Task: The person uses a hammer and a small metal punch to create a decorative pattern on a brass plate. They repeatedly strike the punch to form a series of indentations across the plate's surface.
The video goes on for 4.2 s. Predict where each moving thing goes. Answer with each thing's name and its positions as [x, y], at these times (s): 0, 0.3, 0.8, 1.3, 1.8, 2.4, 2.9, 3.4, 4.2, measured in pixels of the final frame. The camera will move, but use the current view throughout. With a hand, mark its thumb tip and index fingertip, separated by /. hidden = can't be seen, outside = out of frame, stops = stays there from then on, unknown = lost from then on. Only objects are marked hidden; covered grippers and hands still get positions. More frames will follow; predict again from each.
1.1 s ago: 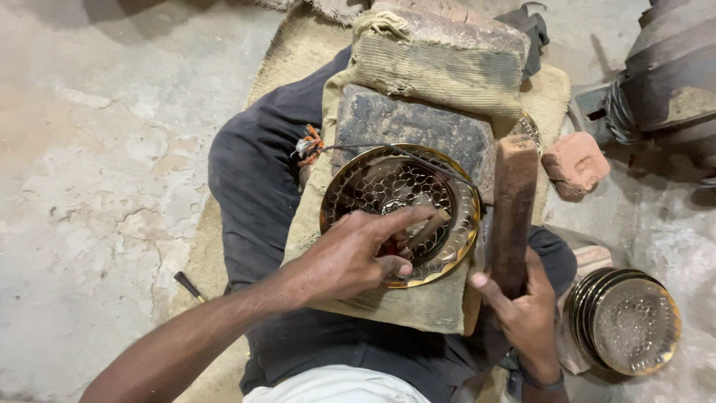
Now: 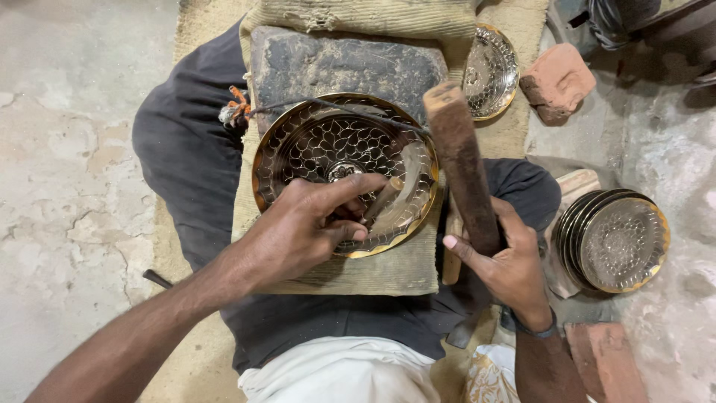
thick wooden mallet stick: [463, 170] [445, 164] [437, 151] [444, 158] [444, 164] [493, 148] [445, 187] [423, 158] [437, 158]
small metal punch: [380, 203] [381, 198] [377, 195] [387, 189] [386, 196] [390, 200] [389, 206] [385, 197] [388, 195]
right hand: [448, 240]/[469, 205] [458, 223]/[480, 176] [476, 220]/[489, 165] [475, 219]/[485, 171] [476, 225]/[485, 175] [474, 233]/[486, 195] [472, 252]/[477, 202] [489, 219]/[485, 166] [479, 224]/[484, 176]

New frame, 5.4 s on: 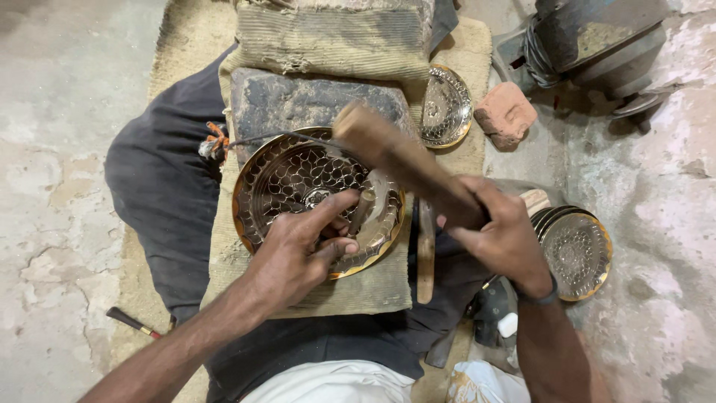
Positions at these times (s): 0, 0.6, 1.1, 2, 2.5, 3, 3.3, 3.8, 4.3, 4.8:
thick wooden mallet stick: [411, 167] [438, 130] [402, 170] [441, 128] [436, 143] [429, 154] [406, 186] [417, 177] [465, 150] [458, 129]
small metal punch: [359, 215] [360, 214] [360, 213] [364, 211] [366, 210] [368, 214] [367, 217] [370, 216] [371, 221] [332, 348]
left hand: [356, 247]/[362, 196] [354, 248]/[362, 200] [355, 245]/[363, 195] [360, 244]/[363, 195] [361, 243]/[366, 194] [361, 244]/[369, 195] [364, 245]/[372, 198] [364, 248]/[373, 196] [359, 248]/[373, 200] [343, 390]/[364, 357]
right hand: [446, 227]/[450, 188] [451, 218]/[452, 179] [454, 228]/[449, 184] [456, 213]/[452, 176] [454, 221]/[453, 179] [458, 227]/[460, 178] [472, 240]/[462, 189] [459, 236]/[461, 187] [464, 240]/[468, 193] [413, 211]/[429, 191]

